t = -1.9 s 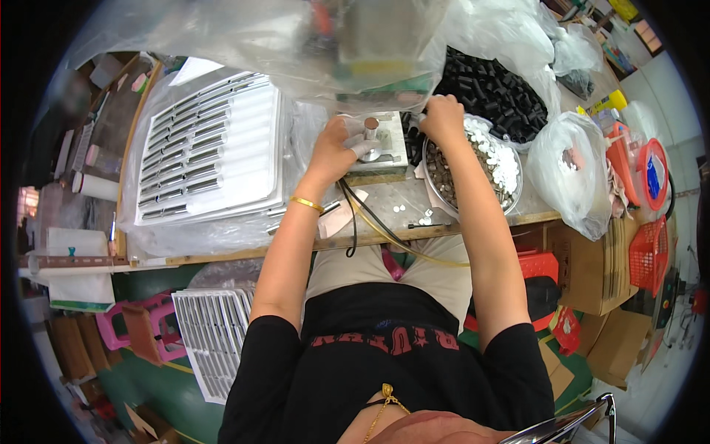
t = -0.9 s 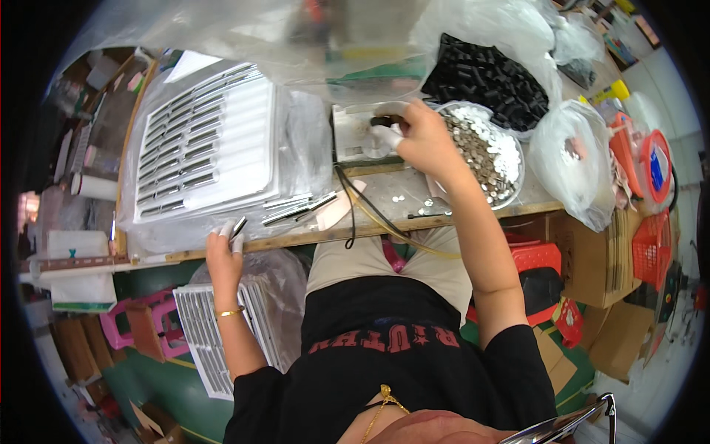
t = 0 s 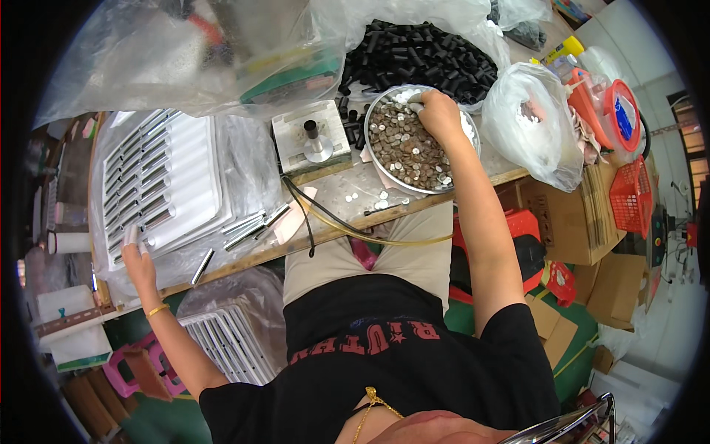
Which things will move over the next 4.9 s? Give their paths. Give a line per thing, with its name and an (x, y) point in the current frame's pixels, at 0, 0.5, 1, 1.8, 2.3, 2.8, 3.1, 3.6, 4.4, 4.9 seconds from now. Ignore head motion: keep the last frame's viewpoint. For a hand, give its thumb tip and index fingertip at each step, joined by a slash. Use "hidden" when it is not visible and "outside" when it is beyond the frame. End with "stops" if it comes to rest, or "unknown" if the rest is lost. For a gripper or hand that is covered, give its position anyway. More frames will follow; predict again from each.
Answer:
chrome tube: (132, 249) (131, 245) (118, 232) (244, 178) (255, 136) (276, 127) (278, 128) (300, 124) (305, 112) (326, 141)
left hand: (139, 246)/(132, 227) (137, 242)/(132, 228) (126, 234)/(118, 226) (240, 163)/(234, 155) (252, 132)/(240, 126) (272, 125)/(250, 118) (297, 129)/(289, 118) (314, 136)/(305, 128) (324, 115)/(316, 108) (333, 137)/(314, 116)
right hand: (415, 106)/(412, 101) (420, 111)/(409, 103) (413, 109)/(414, 103) (326, 128)/(319, 120) (325, 129)/(322, 118) (327, 145)/(328, 127) (317, 151)/(318, 134) (318, 154)/(319, 133) (354, 163)/(350, 149) (331, 170)/(331, 157)

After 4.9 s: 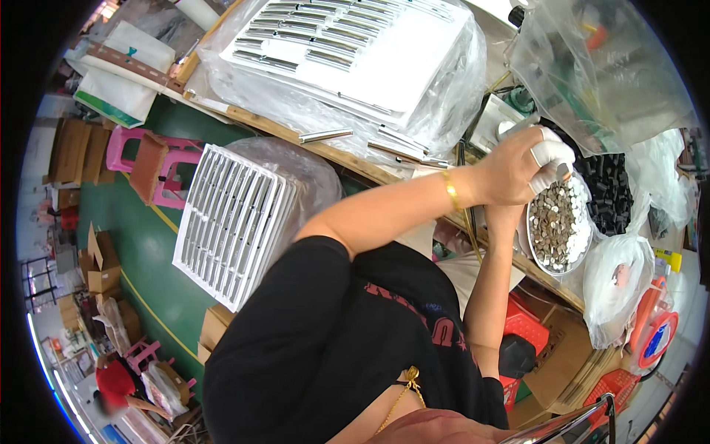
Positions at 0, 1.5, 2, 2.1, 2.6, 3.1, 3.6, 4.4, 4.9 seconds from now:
bunch of chrome tubes: (404, 150) (395, 138) (182, 221) (186, 213) (176, 230) (179, 253) (180, 241) (172, 192) (164, 209)
left hand: (552, 175)/(564, 154) (386, 159)/(384, 142) (188, 228)/(183, 223) (190, 223)/(185, 217) (179, 238)/(175, 234) (183, 253)/(182, 250) (177, 247)/(175, 243) (179, 184)/(173, 185) outside
right hand: (494, 178)/(501, 169) (505, 193)/(506, 184) (510, 191)/(512, 184) (509, 193)/(512, 186) (511, 192)/(514, 186) (503, 196)/(505, 189) (494, 197)/(497, 188) (489, 200)/(491, 192) (484, 207)/(492, 194)

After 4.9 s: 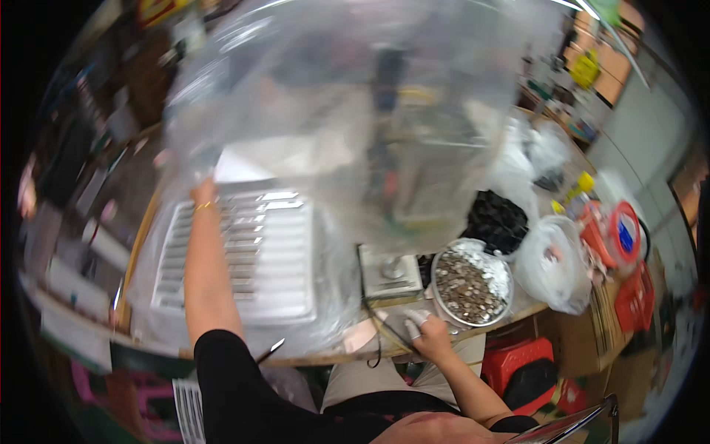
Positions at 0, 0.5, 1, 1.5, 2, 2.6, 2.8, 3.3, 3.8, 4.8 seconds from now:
chrome tube: (270, 352) (270, 352) (270, 352) (270, 352) (270, 352) (270, 352) (270, 352) (270, 352) (270, 352) (223, 396)
bunch of chrome tubes: (162, 422) (162, 439) outside outside outside outside (211, 390) (217, 392) (217, 387) hidden
white grooved plastic tray: (272, 159) (279, 162) (141, 346) (207, 426) (224, 426) (219, 422) stops
left hand: (231, 164)/(225, 176) (209, 148)/(205, 150) outside outside outside outside (222, 390)/(212, 393) (211, 393)/(198, 396) (217, 387)/(197, 390) (235, 392)/(223, 390)
right hand: (412, 322)/(412, 310) (410, 326)/(408, 315) (425, 307)/(422, 299) (419, 302)/(415, 294) (422, 304)/(417, 296) stops

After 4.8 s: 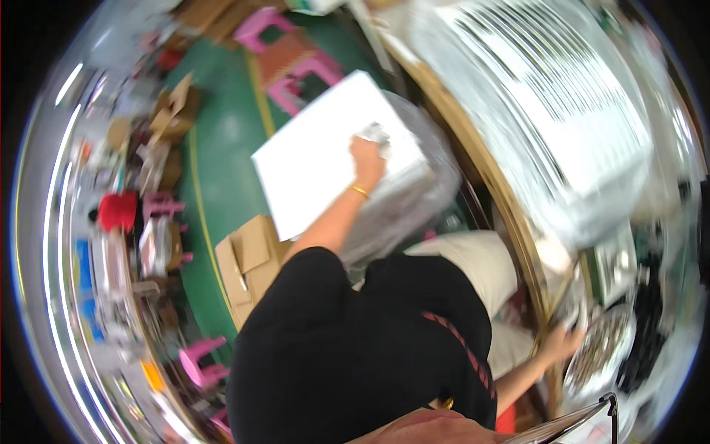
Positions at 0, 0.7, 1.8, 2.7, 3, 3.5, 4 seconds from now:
handful of chrome tubes: hidden hidden (549, 91) (574, 101) (600, 258) (605, 275) (588, 257)
black plastic sleeve: hidden hidden hidden (637, 309) (637, 307) (642, 286) (636, 288)
left hand: (390, 146)/(383, 134) (434, 107)/(415, 79) (541, 92)/(572, 93) (563, 119)/(583, 112) (592, 269)/(610, 260) (597, 287)/(616, 275) (579, 275)/(593, 260)
right hand: (576, 311)/(583, 303) (573, 310)/(582, 302) (631, 293)/(633, 288) (629, 306)/(636, 303) (627, 308)/(635, 301) (630, 274)/(639, 269) (610, 358)/(612, 355)

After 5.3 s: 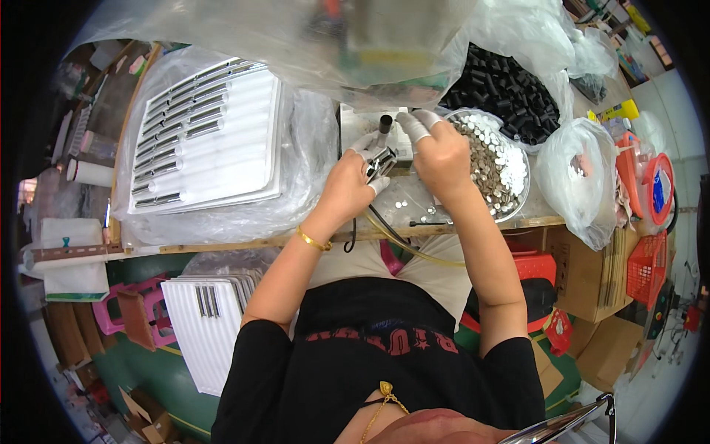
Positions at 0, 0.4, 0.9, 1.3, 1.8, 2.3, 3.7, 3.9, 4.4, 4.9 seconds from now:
handful of chrome tubes: (377, 165) (362, 179) (346, 179) (345, 175) (347, 166) (332, 137) (352, 133) (352, 130) (356, 119) (361, 145)
left hand: (384, 179)/(379, 156) (372, 192)/(363, 170) (366, 179)/(361, 170) (361, 170)/(358, 161) (367, 166)/(363, 153) (352, 128)/(340, 113) (369, 135)/(362, 116) (369, 138)/(364, 118) (375, 123)/(368, 108) (377, 144)/(368, 130)
right hand: (421, 133)/(410, 115) (412, 138)/(399, 110) (401, 133)/(389, 115) (393, 129)/(395, 109) (378, 181)/(383, 156) (408, 180)/(412, 160) (383, 150)/(391, 129) (430, 139)/(440, 121) (438, 130)/(438, 119) (428, 110)/(419, 100)

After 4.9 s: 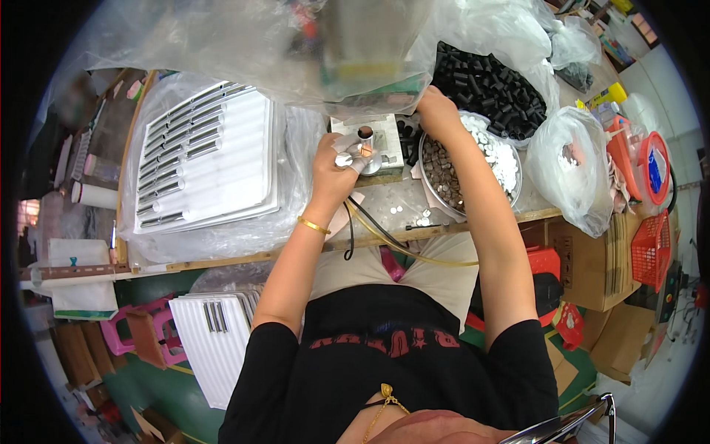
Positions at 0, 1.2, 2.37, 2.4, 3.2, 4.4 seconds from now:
handful of chrome tubes: (354, 154) (285, 211) (309, 157) (311, 157) (330, 132) (341, 127)
left hand: (370, 152)/(359, 139) (292, 217)/(284, 197) (310, 145)/(317, 136) (312, 144)/(317, 133) (344, 129)/(338, 128) (365, 126)/(355, 112)
right hand: (418, 115)/(408, 107) (449, 141)/(453, 130) (378, 141)/(374, 130) (376, 141)/(374, 131) (373, 148)/(380, 118) (382, 155)/(387, 137)

